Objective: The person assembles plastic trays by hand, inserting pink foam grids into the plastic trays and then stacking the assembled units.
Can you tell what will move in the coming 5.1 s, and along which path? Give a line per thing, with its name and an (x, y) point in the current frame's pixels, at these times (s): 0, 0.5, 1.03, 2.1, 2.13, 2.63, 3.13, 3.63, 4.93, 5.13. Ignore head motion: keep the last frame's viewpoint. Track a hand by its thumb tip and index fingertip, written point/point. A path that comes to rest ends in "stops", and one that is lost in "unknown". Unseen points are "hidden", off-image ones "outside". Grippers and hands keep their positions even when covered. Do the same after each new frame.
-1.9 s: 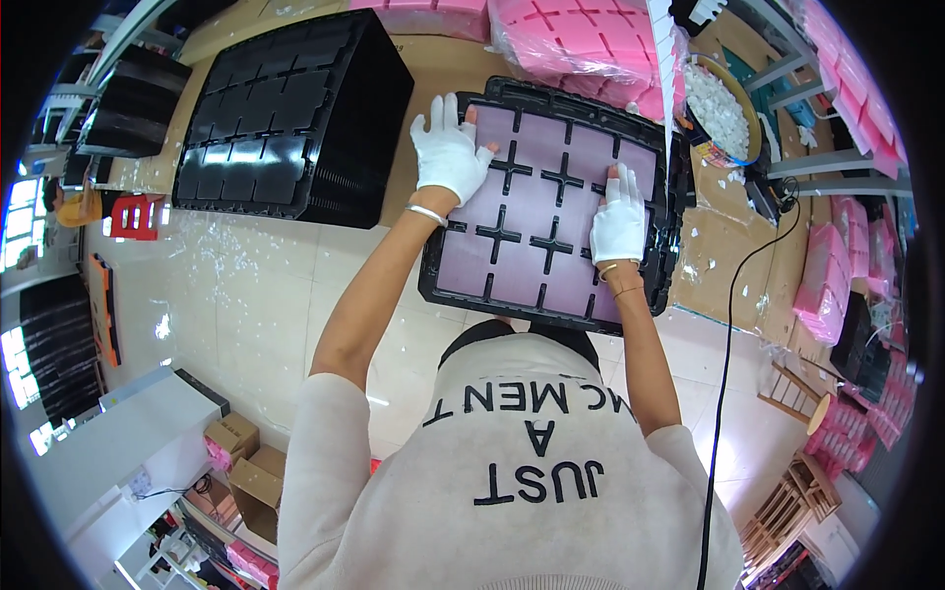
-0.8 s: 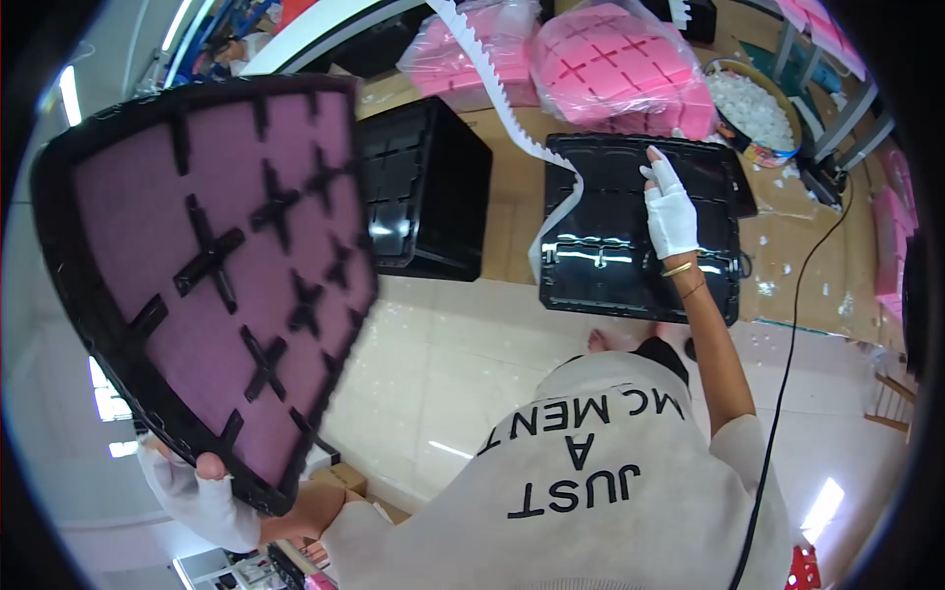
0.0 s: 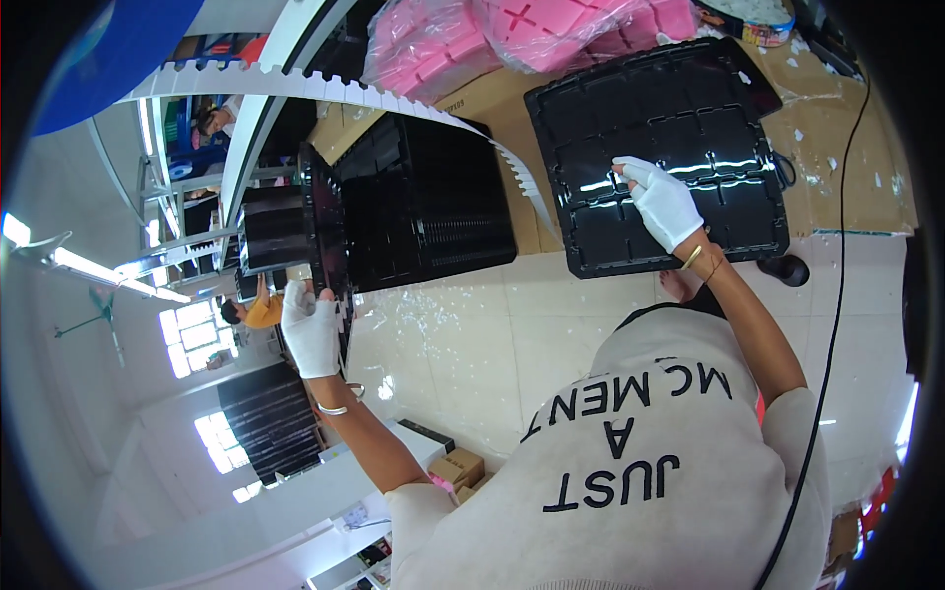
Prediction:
black plastic tray with pink foam grid: (325, 236) (353, 218) (360, 199) (305, 222) (306, 221) (362, 202) (360, 197) (359, 182) (367, 201) (368, 199)
left hand: (327, 291)/(312, 281) (393, 211)/(382, 209) (420, 196)/(406, 201) (275, 221)/(271, 221) (277, 221)/(272, 220) (410, 203)/(405, 185) (419, 198)/(410, 202) (388, 203)/(377, 213) (438, 228)/(411, 221) (431, 224)/(410, 218)
right hand: (629, 182)/(616, 168) (550, 243)/(542, 239) (588, 239)/(579, 240) (596, 251)/(585, 248) (596, 252)/(585, 249) (603, 248)/(589, 247) (602, 246)/(589, 245) (605, 245)/(594, 244) (608, 242)/(594, 239) (611, 240)/(597, 238)

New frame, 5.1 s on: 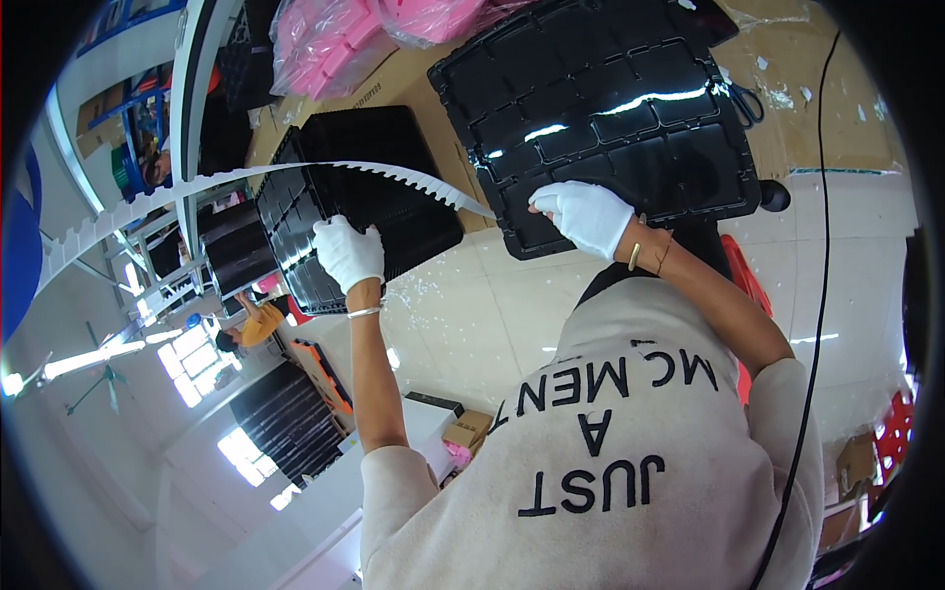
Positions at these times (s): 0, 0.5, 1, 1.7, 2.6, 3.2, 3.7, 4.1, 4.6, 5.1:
black plastic tray with pink foam grid: (297, 221) (302, 220) (317, 238) (306, 235) (314, 226) (307, 224) (305, 229) (305, 224) (292, 264) (304, 249)
stack of nested black trays: (362, 204) (362, 204) (362, 204) (362, 204) (362, 204) (362, 204) (355, 202) (357, 202) (334, 247) (275, 279)
left hand: (365, 227)/(343, 227) (301, 262)/(278, 263) (324, 301)/(323, 296) (321, 299)/(318, 294) (333, 293)/(325, 290) (347, 285)/(323, 287) (352, 284)/(352, 296) (354, 289)/(355, 298) (330, 319)/(333, 299) (319, 313)/(301, 312)
right hand: (549, 214)/(535, 212) (377, 268)/(351, 246) (351, 247)/(342, 227) (328, 215)/(322, 205) (341, 201)/(342, 196) (365, 163)/(375, 144) (313, 143)/(323, 106) (314, 130)/(324, 115) (275, 155)/(293, 140) (228, 192)/(237, 184)

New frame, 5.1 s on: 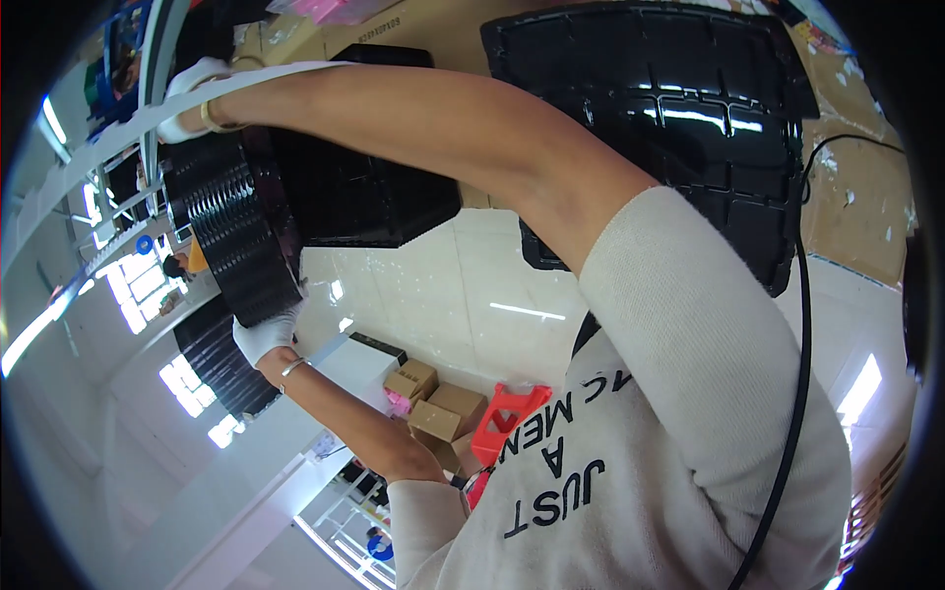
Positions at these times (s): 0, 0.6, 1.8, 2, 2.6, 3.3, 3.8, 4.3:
black plastic tray with pink foam grid: (281, 189) (302, 172) (286, 194) (283, 179) (287, 175) hidden hidden hidden
stack of nested black trays: (239, 218) (344, 164) (336, 179) (338, 163) (344, 156) (303, 181) (269, 206) (285, 202)
left hand: (288, 268)/(265, 261) (313, 236)/(295, 250) (326, 242)/(325, 233) (315, 249)/(317, 238) (311, 265)/(324, 228) (277, 275)/(292, 251) (255, 288)/(273, 269) (279, 280)/(295, 260)
right hand: (199, 112)/(213, 102) (269, 72)/(277, 64) (310, 58)/(306, 51) (290, 71)/(290, 66) (333, 24)/(343, 38) (270, 55)/(280, 63) (234, 76)/(247, 81) (257, 81)/(257, 80)

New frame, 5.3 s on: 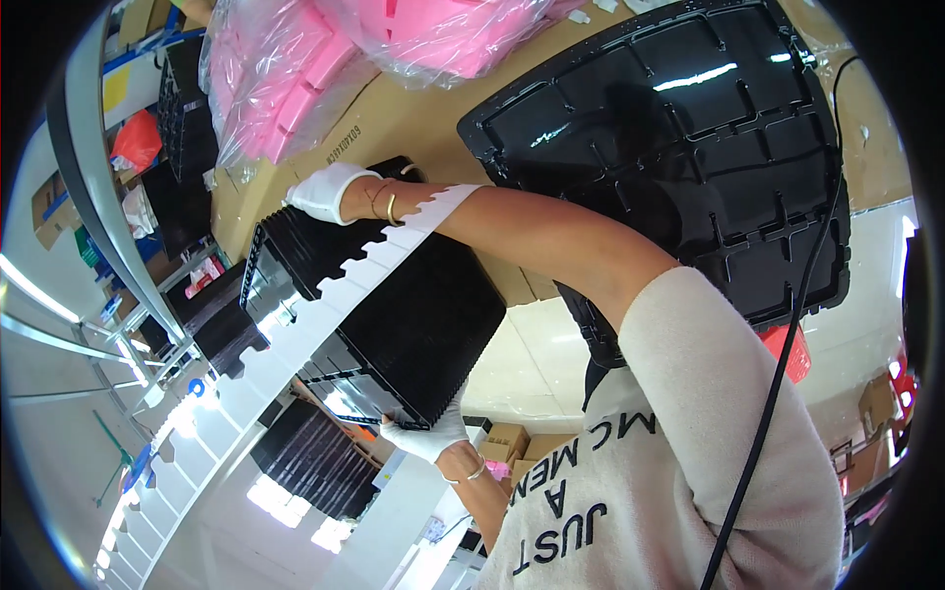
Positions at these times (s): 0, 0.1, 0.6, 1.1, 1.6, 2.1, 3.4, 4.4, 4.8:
long white strip of adhesive tabs: (288, 347) (288, 347) (288, 347) (307, 285) (293, 248) (317, 372) (332, 269) (355, 256) (335, 303)
small white adhesive tab: hidden hidden hidden hidden hidden (613, 299) (524, 122) hidden hidden
left hand: (389, 417)/(392, 384) (388, 419)/(391, 385) (433, 418)/(443, 383) (518, 274)/(510, 259) (616, 335)/(598, 304) (570, 295)/(558, 295) (555, 278)/(547, 287) (552, 298)/(549, 296) (564, 305)/(565, 300)
right hand: (304, 204)/(302, 200) (311, 207)/(307, 203) (386, 260)/(379, 241) (621, 267)/(595, 229) (625, 291)/(632, 299) (616, 307)/(616, 284) (524, 111)/(523, 101) (591, 293)/(588, 276) (598, 314)/(591, 295)

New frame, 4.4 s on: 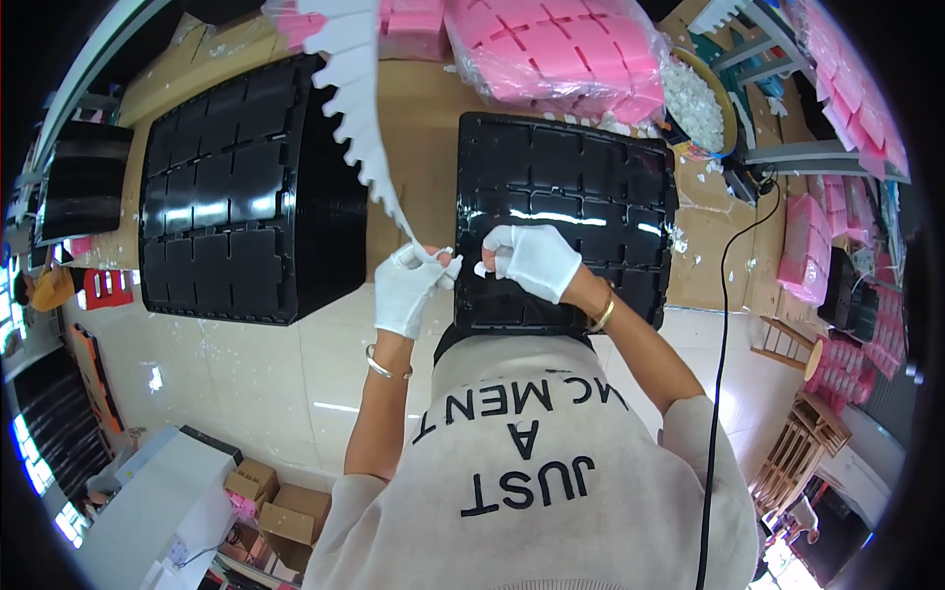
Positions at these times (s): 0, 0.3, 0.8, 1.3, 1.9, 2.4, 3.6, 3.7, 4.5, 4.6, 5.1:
long white strip of adhesive tabs: (362, 125) (316, 142) (336, 173) (395, 209) (441, 209) (277, 282) (466, 183) (466, 184) (445, 179) (447, 158) (415, 186)
small white adhesive tab: hidden (473, 276) (491, 313) (487, 291) (507, 276) hidden hidden hidden hidden hidden hidden
left hand: (446, 260)/(444, 258) (457, 266)/(457, 264) (414, 308)/(409, 313) (452, 348)/(444, 351) (461, 322)/(458, 331) (523, 337)/(524, 329) (480, 299)/(489, 257) (479, 299)/(489, 258) (476, 306)/(491, 288) (490, 312)/(487, 302) (543, 337)/(531, 329)
right hand: (492, 254)/(490, 247) (488, 274)/(484, 263) (497, 308)/(503, 302) (492, 287)/(497, 274) (518, 272)/(527, 261) (542, 296)/(539, 290) (505, 300)/(519, 300) (507, 300)/(518, 301) (518, 338)/(513, 328) (537, 327)/(534, 313) (558, 340)/(558, 336)

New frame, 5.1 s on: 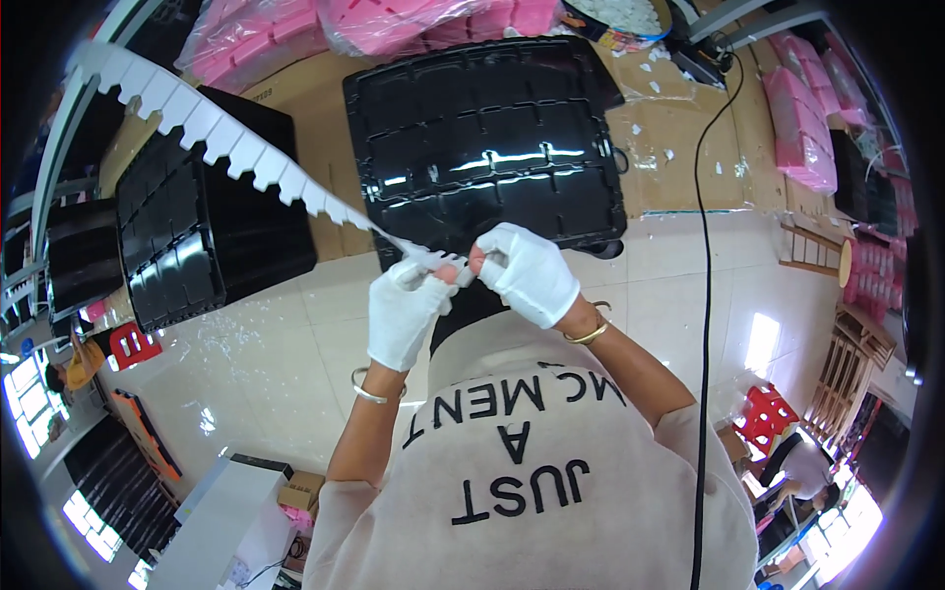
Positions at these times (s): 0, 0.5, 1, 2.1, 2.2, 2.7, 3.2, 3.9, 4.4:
long white strip of adhesive tabs: (258, 155) (216, 250) (212, 286) (345, 157) (322, 168) (259, 195) (204, 209) (182, 366) (201, 347)
small white adhesive tab: (465, 274) (598, 219) (585, 204) (593, 209) (594, 209) hidden hidden hidden hidden
small white adhesive tab: hidden hidden hidden hidden hidden (511, 257) (525, 164) (551, 69) (552, 71)
left hand: (454, 263)/(448, 259) (450, 311)/(444, 325) (465, 320)/(459, 332) (485, 258)/(477, 262) (486, 257)/(478, 257) (496, 252)/(487, 243) (452, 222)/(454, 223) (346, 280)/(341, 282) (331, 291)/(318, 294)
right hand: (476, 263)/(479, 260) (609, 211)/(607, 213) (591, 197)/(595, 193) (598, 208)/(598, 205) (604, 208)/(602, 203) (518, 250)/(515, 235) (539, 153)/(539, 153) (553, 66)/(558, 62) (554, 69)/(559, 68)

